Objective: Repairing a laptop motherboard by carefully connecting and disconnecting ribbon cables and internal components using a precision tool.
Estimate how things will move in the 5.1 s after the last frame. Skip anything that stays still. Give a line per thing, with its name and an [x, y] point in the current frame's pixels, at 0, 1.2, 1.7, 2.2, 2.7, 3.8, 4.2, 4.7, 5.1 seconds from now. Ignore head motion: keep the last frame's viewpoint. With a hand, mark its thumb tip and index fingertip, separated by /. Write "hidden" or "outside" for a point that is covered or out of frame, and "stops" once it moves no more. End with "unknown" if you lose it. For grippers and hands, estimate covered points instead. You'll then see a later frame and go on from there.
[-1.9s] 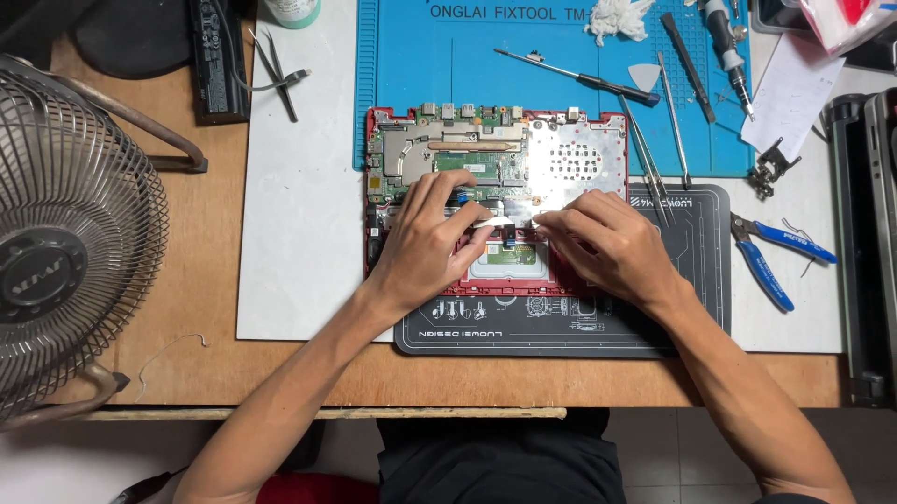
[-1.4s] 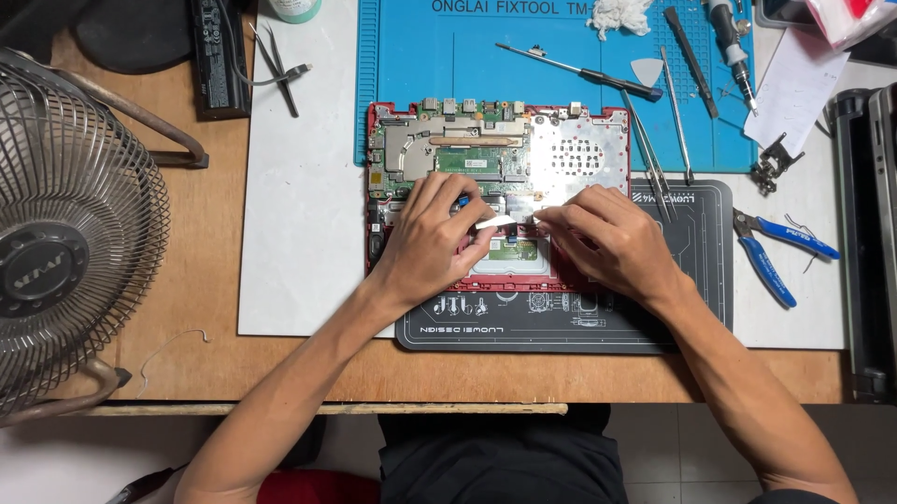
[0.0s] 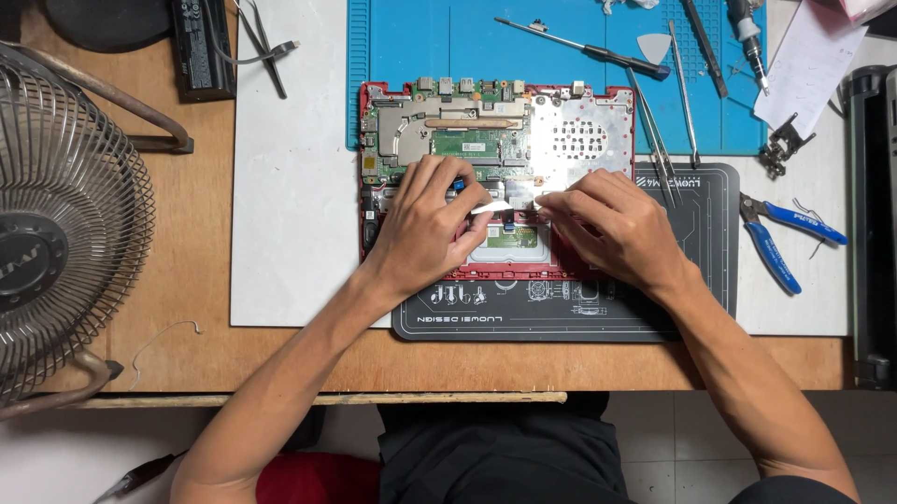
left hand: [480, 210]/[480, 206] [481, 210]/[478, 208] [481, 210]/[480, 208] [482, 209]/[479, 209] [482, 210]/[477, 209] [488, 212]/[490, 207] [501, 214]/[501, 203] [502, 215]/[505, 204] [494, 207]/[498, 199]
right hand: [551, 207]/[548, 207] [552, 206]/[549, 206] [549, 204]/[545, 206] [549, 206]/[546, 206] [552, 206]/[549, 205] [519, 215]/[513, 200] [520, 214]/[513, 199] [520, 212]/[516, 198] [533, 204]/[528, 195]

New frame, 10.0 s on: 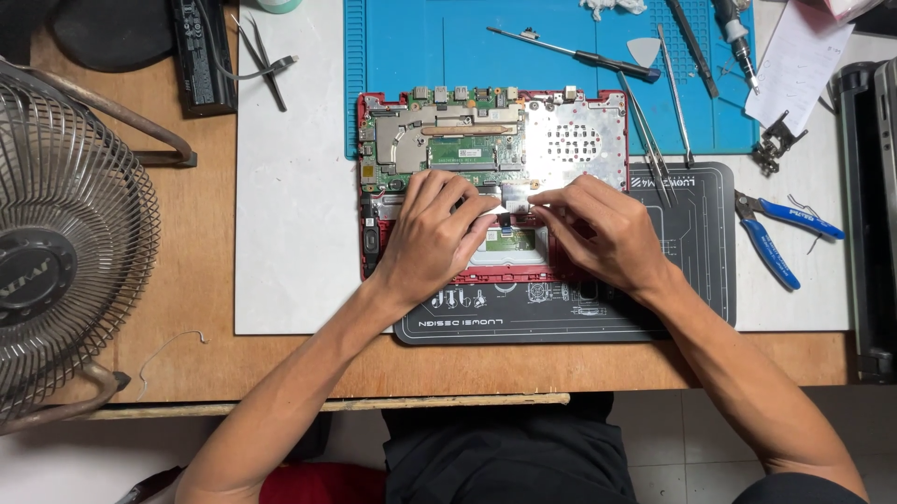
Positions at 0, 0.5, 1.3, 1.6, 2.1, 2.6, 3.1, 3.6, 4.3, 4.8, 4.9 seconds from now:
right hand: [541, 212]/[536, 203] [542, 211]/[534, 201] [540, 211]/[534, 202] [540, 211]/[534, 202] [540, 211]/[534, 202] [540, 210]/[534, 201] [534, 217]/[526, 209] [528, 234]/[515, 228] [528, 240]/[518, 234] stops

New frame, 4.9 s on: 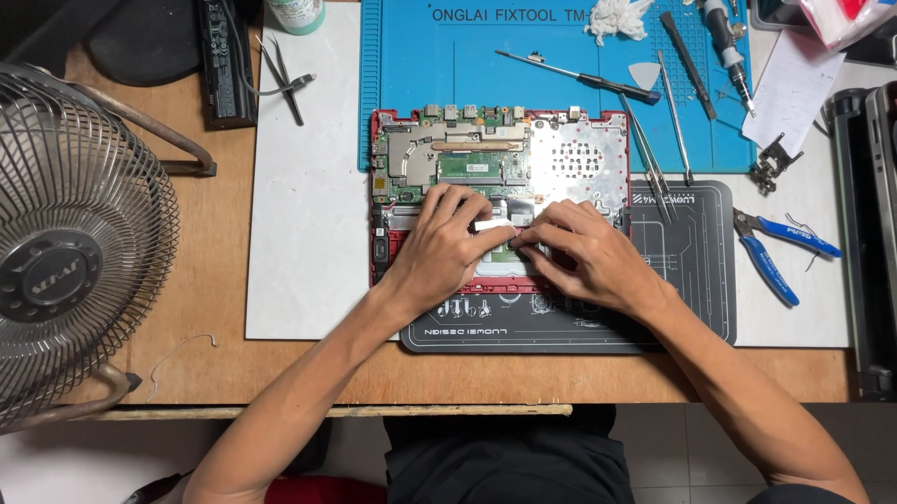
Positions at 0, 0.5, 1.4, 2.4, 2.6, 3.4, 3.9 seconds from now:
left hand: [490, 232]/[505, 235] [498, 235]/[508, 238] [493, 236]/[505, 243] [487, 235]/[500, 245] [485, 236]/[499, 245] [441, 189]/[471, 175] [458, 201]/[483, 190]
right hand: [526, 255]/[518, 245] [526, 256]/[520, 246] [560, 208]/[557, 207] [526, 265]/[523, 257] [526, 264]/[520, 252] [541, 233]/[534, 228] [547, 222]/[541, 218]

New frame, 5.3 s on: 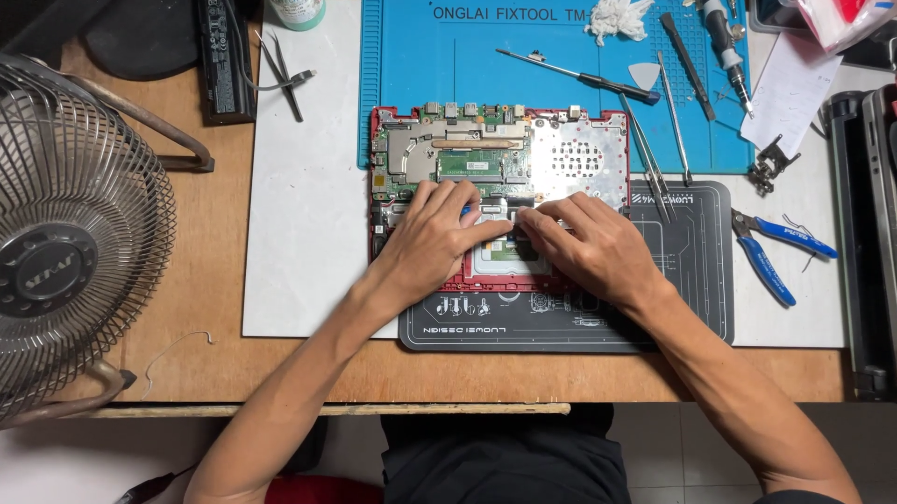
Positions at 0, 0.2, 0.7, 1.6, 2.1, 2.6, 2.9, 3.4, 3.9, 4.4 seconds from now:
silver metal tweezers: [645, 157] [645, 157] [645, 157] [645, 157] [645, 157] [645, 157] [645, 146] [677, 105] [605, 154] [539, 209]
left hand: [480, 219]/[502, 230] [483, 221]/[501, 234] [470, 213]/[503, 226] [466, 197]/[492, 170] [466, 197]/[495, 176] [461, 194]/[488, 178] [457, 195]/[487, 177] [458, 197]/[489, 181] [456, 199]/[492, 189] [454, 199]/[491, 190]
right hand: [532, 227]/[523, 215] [534, 224]/[526, 214] [532, 226]/[530, 220] [506, 234]/[493, 231] [491, 234]/[483, 226] [643, 136]/[657, 129] [649, 166]/[652, 141] [694, 103]/[688, 87] [605, 162]/[625, 123] [557, 217]/[535, 213]

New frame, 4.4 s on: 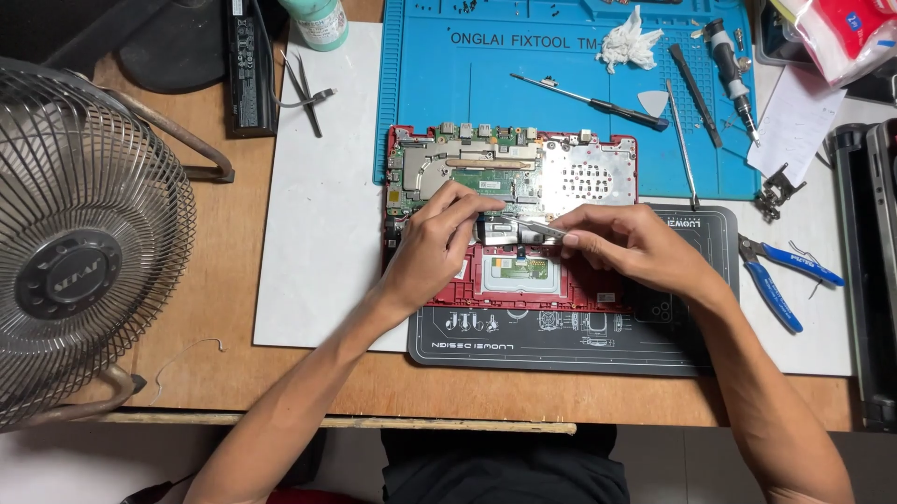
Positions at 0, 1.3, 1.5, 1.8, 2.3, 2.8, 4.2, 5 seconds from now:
silver metal tweezers: [549, 230] [541, 242] [542, 241] [541, 242] [541, 242] [541, 242] [535, 243] [538, 255]
right hand: [566, 238]/[545, 233] [557, 246]/[544, 245] [558, 247]/[544, 245] [556, 246]/[543, 245] [557, 247]/[543, 246] [556, 248]/[543, 246] [545, 248]/[531, 246] [544, 255]/[540, 272]

